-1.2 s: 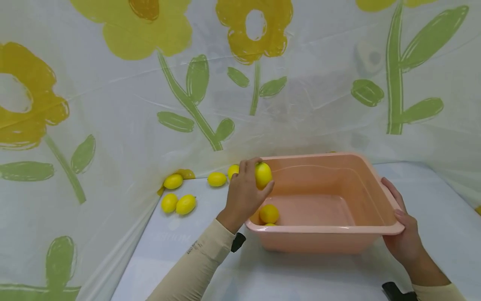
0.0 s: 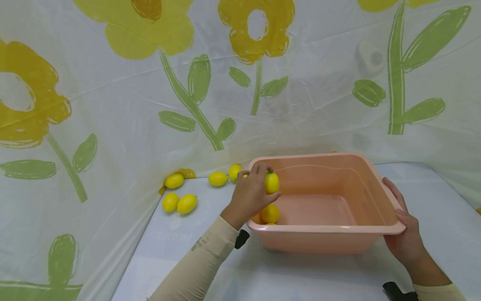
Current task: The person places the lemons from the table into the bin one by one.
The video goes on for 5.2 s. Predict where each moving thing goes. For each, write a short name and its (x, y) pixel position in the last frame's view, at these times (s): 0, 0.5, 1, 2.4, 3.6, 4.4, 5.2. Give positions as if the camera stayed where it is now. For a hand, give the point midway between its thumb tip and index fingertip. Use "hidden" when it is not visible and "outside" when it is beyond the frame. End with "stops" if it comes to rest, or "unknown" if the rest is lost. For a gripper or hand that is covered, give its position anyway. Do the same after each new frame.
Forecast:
yellow lemon: (271, 182) (272, 184) (272, 186) (274, 186) (275, 192) (273, 196) (271, 198)
left hand: (275, 183) (276, 185) (277, 187) (278, 188) (280, 196) (276, 200) (274, 202)

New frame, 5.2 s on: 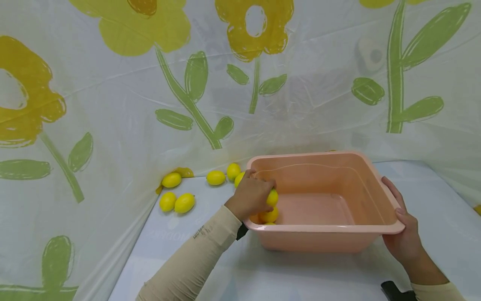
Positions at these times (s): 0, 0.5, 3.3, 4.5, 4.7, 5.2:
left hand: (273, 201) (274, 199) (271, 194) (246, 171) (236, 176) (210, 182)

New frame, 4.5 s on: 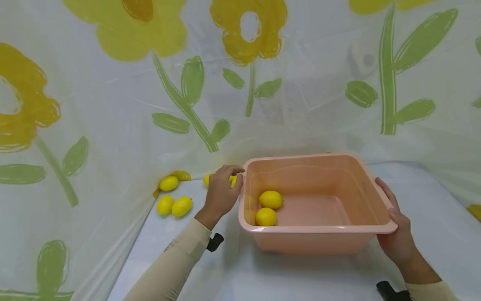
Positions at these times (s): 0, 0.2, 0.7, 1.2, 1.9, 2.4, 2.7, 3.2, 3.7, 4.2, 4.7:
yellow lemon: (182, 207) (182, 207) (182, 207) (182, 207) (182, 206) (182, 207) (183, 208) (185, 209) (187, 210) (193, 212) (200, 206)
left hand: (242, 174) (232, 178) (207, 185) (192, 194) (183, 205) (183, 208) (184, 209) (185, 211) (186, 211) (193, 210) (201, 205)

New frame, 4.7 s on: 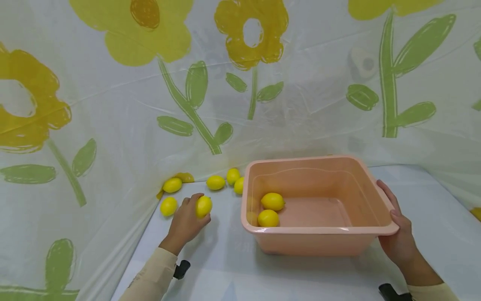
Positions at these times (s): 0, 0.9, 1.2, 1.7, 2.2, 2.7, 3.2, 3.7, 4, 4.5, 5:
yellow lemon: (203, 207) (216, 197) (219, 193) (225, 189) (235, 185) (245, 183) (250, 182) (256, 181) (260, 180) (265, 182) (269, 184)
left hand: (204, 205) (217, 195) (220, 191) (227, 187) (238, 184) (247, 181) (252, 180) (259, 179) (262, 179) (268, 180) (271, 185)

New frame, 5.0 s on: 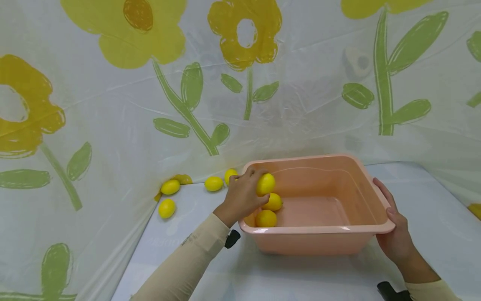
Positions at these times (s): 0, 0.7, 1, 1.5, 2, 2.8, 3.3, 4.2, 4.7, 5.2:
yellow lemon: (265, 185) (267, 192) (267, 194) (266, 200) stops
left hand: (268, 185) (270, 192) (269, 197) (268, 202) (268, 203) (270, 201) (269, 202) (270, 197) (258, 176) (224, 182)

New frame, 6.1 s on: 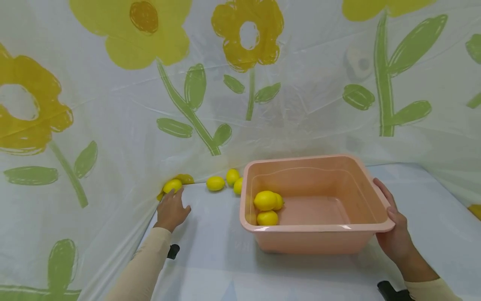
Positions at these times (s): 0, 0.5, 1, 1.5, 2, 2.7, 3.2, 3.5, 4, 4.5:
yellow lemon: (169, 206) (169, 206) (169, 206) (169, 206) (171, 207) (172, 211) (173, 213) (175, 215) (180, 211) (191, 202)
left hand: (183, 198) (176, 206) (171, 209) (170, 209) (170, 209) (172, 213) (175, 214) (176, 216) (182, 212) (196, 202)

